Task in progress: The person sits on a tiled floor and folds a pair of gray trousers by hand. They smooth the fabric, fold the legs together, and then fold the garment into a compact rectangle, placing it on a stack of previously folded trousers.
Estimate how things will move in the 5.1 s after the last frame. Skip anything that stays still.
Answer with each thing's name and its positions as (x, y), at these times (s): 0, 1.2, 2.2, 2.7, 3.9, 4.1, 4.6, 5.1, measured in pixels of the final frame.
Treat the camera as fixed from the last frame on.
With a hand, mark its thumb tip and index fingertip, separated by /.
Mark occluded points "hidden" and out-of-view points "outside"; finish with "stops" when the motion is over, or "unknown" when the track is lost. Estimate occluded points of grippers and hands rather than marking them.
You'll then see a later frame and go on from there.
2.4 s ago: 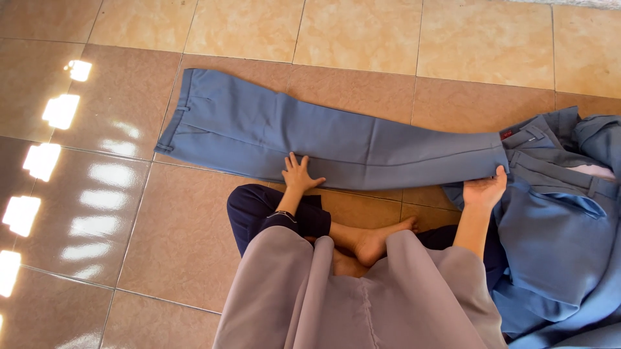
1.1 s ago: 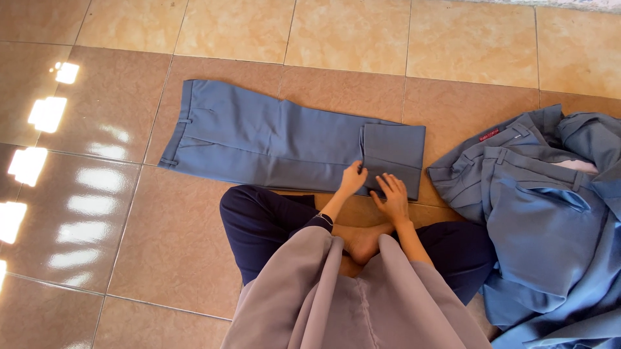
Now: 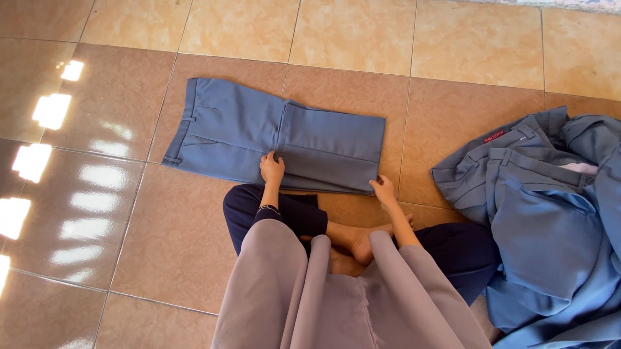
gray trousers: (277, 141) (350, 148) (348, 146) (338, 146) (322, 139) (343, 153) (347, 158) (355, 146)
left hand: (279, 158)/(273, 152) (311, 171)/(297, 149) (345, 161)/(342, 160) (345, 152)/(340, 152) (342, 193)/(321, 156) (321, 182)/(327, 154) (346, 219)/(337, 174) (347, 189)/(332, 148)
right hand: (370, 179)/(376, 173) (415, 166)/(423, 154) (378, 178)/(388, 158) (356, 176)/(373, 156) (359, 189)/(356, 184) (330, 195)/(337, 204) (373, 192)/(380, 171) (378, 180)/(397, 163)

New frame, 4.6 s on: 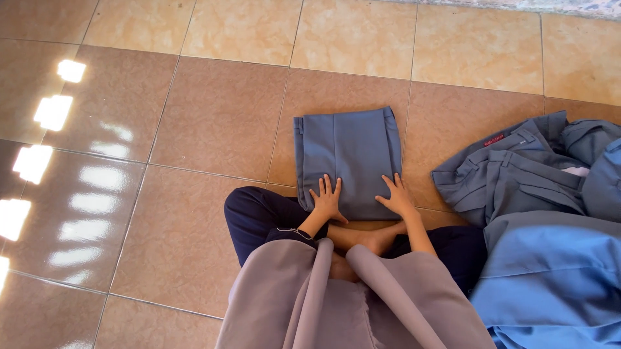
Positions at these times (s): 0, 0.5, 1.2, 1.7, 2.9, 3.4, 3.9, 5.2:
gray trousers: (349, 163) (358, 151) (359, 151) (360, 150) (359, 154) (406, 131) (374, 144) (368, 154)
left hand: (348, 224)/(339, 179) (349, 194)/(335, 153) (327, 178)/(313, 168) (327, 168)/(318, 158) (350, 215)/(344, 174) (392, 193)/(391, 171) (374, 178)/(370, 175) (328, 160)/(314, 158)
right hand: (375, 197)/(383, 176) (380, 185)/(399, 168) (377, 185)/(388, 181) (389, 181)/(396, 174) (382, 190)/(405, 179) (395, 151)/(408, 131) (331, 185)/(333, 176) (408, 179)/(415, 175)

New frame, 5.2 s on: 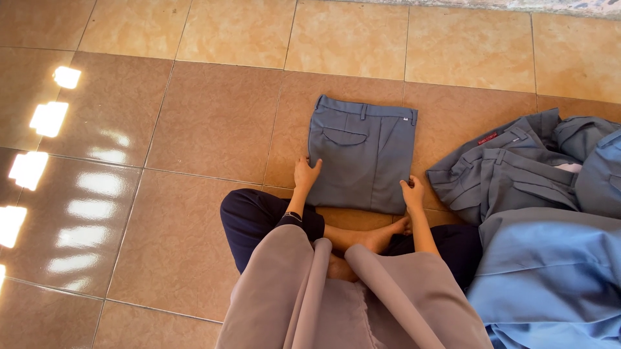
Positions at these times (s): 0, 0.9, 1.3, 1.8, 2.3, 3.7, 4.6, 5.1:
gray trousers: (361, 155) (355, 154) (355, 153) (355, 155) (357, 164) (211, 196) (157, 288) (181, 274)
left hand: (322, 161)/(308, 160) (323, 165)/(308, 163) (322, 178)/(314, 176) (318, 162)/(303, 164) (325, 153)/(318, 160) (139, 227)/(152, 216) (132, 340)/(153, 341) (201, 318)/(191, 327)
right hand: (401, 179)/(408, 175) (387, 180)/(399, 181) (385, 182)/(390, 180) (390, 173)/(405, 172) (384, 162)/(394, 169) (239, 154)/(239, 150) (177, 244)/(183, 225) (230, 237)/(217, 218)

